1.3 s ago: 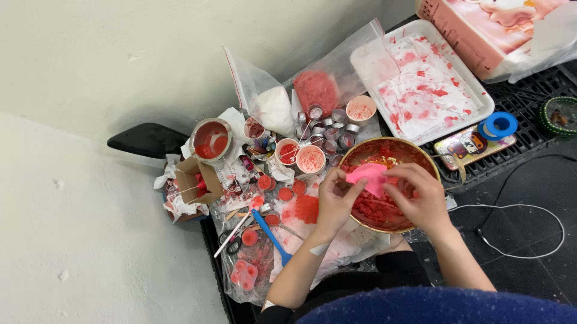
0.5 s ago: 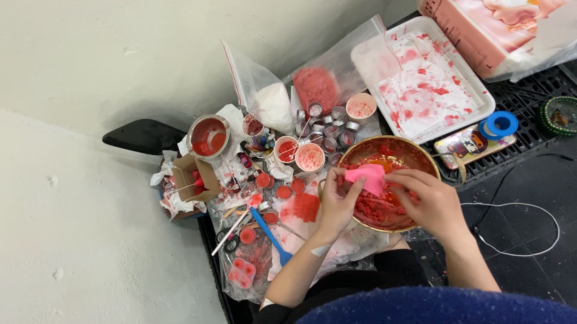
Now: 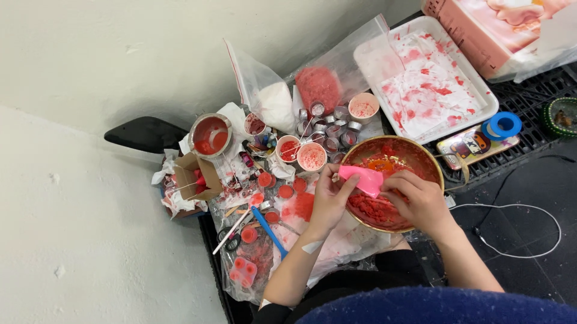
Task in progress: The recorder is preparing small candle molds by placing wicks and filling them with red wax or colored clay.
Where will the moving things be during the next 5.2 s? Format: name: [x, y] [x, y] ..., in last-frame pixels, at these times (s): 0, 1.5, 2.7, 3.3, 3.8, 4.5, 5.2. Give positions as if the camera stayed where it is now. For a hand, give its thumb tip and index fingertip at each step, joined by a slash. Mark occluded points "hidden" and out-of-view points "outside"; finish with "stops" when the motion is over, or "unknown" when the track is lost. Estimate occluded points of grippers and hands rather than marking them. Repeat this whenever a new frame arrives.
pink silicone mold: [362, 179] [248, 165] stops
metal tealight cup of red wax: [271, 217] [271, 217] [271, 217] [264, 211] [268, 207] [276, 198] [273, 205]
round red wax tealight: [249, 235] [249, 235] [249, 235] [244, 225] [226, 233] [241, 240] [241, 240]
square red wax sheet: [305, 207] [305, 207] [305, 207] [305, 207] [305, 207] [301, 201] [298, 195]
left hand: [355, 177]/[348, 171] [249, 184]/[246, 172] [245, 224]/[240, 218] [256, 233]/[238, 219] [237, 237]/[223, 225] [253, 243]/[242, 231] [261, 238]/[244, 225]
right hand: [385, 194]/[385, 185] [392, 174]/[368, 160] [301, 227]/[284, 220] [272, 216]/[267, 198] [276, 210]/[273, 194] [277, 207]/[275, 188] [291, 197]/[290, 178]

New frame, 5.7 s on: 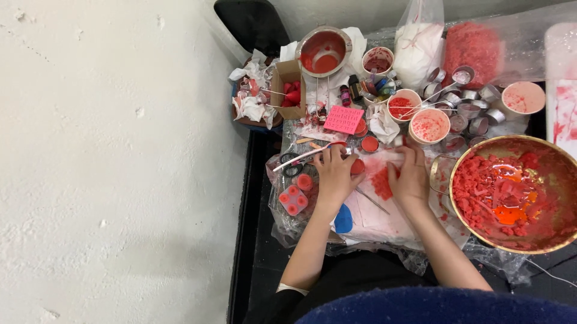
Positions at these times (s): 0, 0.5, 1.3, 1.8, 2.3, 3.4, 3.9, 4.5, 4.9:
metal tealight cup of red wax: [357, 167] [343, 176] [294, 161] [284, 161] [277, 163] [319, 161] [441, 182] [501, 200] [512, 206]
square red wax sheet: [383, 183] [389, 191] [410, 198] stops
left hand: [362, 177]/[356, 158] [352, 185]/[345, 168] [305, 165]/[284, 150] [293, 163]/[279, 153] [284, 165]/[272, 154] [324, 169]/[311, 152] [441, 199]/[444, 166] [498, 217]/[505, 186] [507, 222]/[523, 192]
right hand: [389, 164]/[400, 149] [387, 184]/[394, 166] [342, 171]/[344, 162] [334, 164]/[338, 157] [328, 164]/[332, 159] [344, 149]/[352, 147] [499, 203]/[514, 209] [522, 232]/[530, 218] [541, 231]/[547, 220]

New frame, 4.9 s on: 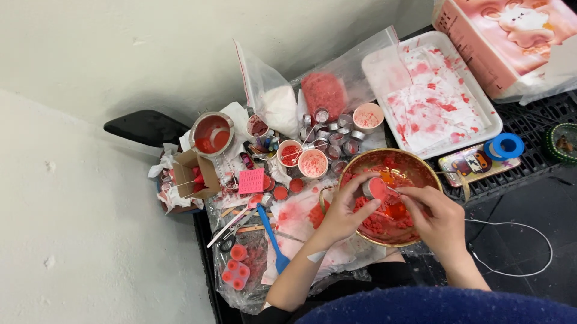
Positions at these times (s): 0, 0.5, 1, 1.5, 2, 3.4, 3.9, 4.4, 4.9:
metal tealight cup of red wax: [375, 188] [380, 193] [390, 202] [383, 193] stops
left hand: [378, 202]/[378, 174] [385, 208]/[380, 179] [387, 213]/[386, 182] [381, 203]/[387, 178] [386, 205]/[384, 178] [385, 203]/[376, 179] [387, 202]/[373, 180] [386, 204]/[375, 183] [387, 207]/[376, 185]
right hand: [404, 198]/[402, 188] [405, 198]/[400, 186] [404, 197]/[398, 185] [398, 199]/[395, 187] [395, 196]/[394, 187] [392, 195]/[390, 187] [392, 194]/[391, 187] [388, 196]/[389, 184] [405, 186]/[403, 177]

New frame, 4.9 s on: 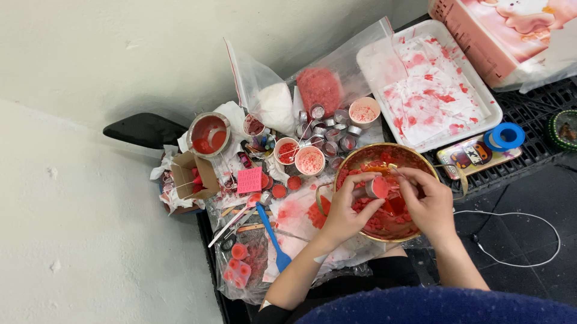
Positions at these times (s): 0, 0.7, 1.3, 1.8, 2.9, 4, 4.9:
metal tealight cup of red wax: [378, 187] [367, 184] [369, 184] [363, 184] [356, 178] [366, 191] [366, 186]
left hand: [383, 202]/[371, 180] [371, 185]/[377, 172] [370, 187]/[377, 174] [370, 181]/[372, 175] [362, 177]/[355, 165] [351, 177]/[372, 178] [351, 172]/[371, 177]
right hand: [402, 179]/[400, 170] [394, 189]/[392, 180] [391, 189]/[385, 183] [380, 188]/[380, 181] [385, 185]/[387, 177] [383, 186]/[382, 180] [388, 193]/[387, 183]

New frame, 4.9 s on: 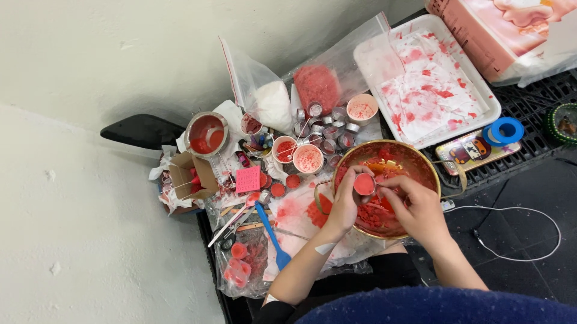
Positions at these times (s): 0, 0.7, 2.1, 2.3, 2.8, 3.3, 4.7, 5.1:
metal tealight cup of red wax: [364, 184] [365, 187] [367, 199] [366, 201] [366, 203] [360, 199] [363, 188] [368, 192]
left hand: [348, 171]/[369, 176] [351, 177]/[371, 176] [361, 184]/[375, 192] [358, 182]/[378, 190] [362, 183]/[381, 193] [358, 177]/[372, 202] [352, 177]/[370, 179] [352, 180]/[373, 182]
right hand: [385, 192]/[385, 182] [379, 187]/[381, 181] [381, 196]/[381, 190] [380, 198]/[380, 192] [378, 200]/[378, 195] [391, 187]/[389, 177] [382, 190]/[382, 184] [382, 185]/[383, 183]

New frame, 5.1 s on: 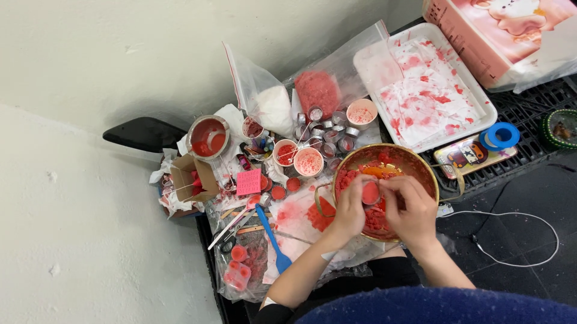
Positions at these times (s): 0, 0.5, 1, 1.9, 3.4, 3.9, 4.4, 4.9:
metal tealight cup of red wax: [370, 192] [365, 186] [367, 186] [368, 193] [369, 199] [368, 204] [373, 206] [375, 199]
left hand: [354, 180]/[374, 183] [354, 179]/[370, 178] [352, 174]/[374, 180] [354, 184]/[372, 181] [356, 187]/[377, 190] [361, 188]/[379, 194] [367, 192]/[383, 196] [364, 181]/[387, 195]
right hand: [384, 184]/[385, 182] [396, 186]/[386, 169] [391, 194]/[393, 180] [385, 191]/[385, 184] [386, 195]/[386, 189] [386, 201]/[385, 194] [382, 199]/[388, 191] [382, 192]/[391, 189]

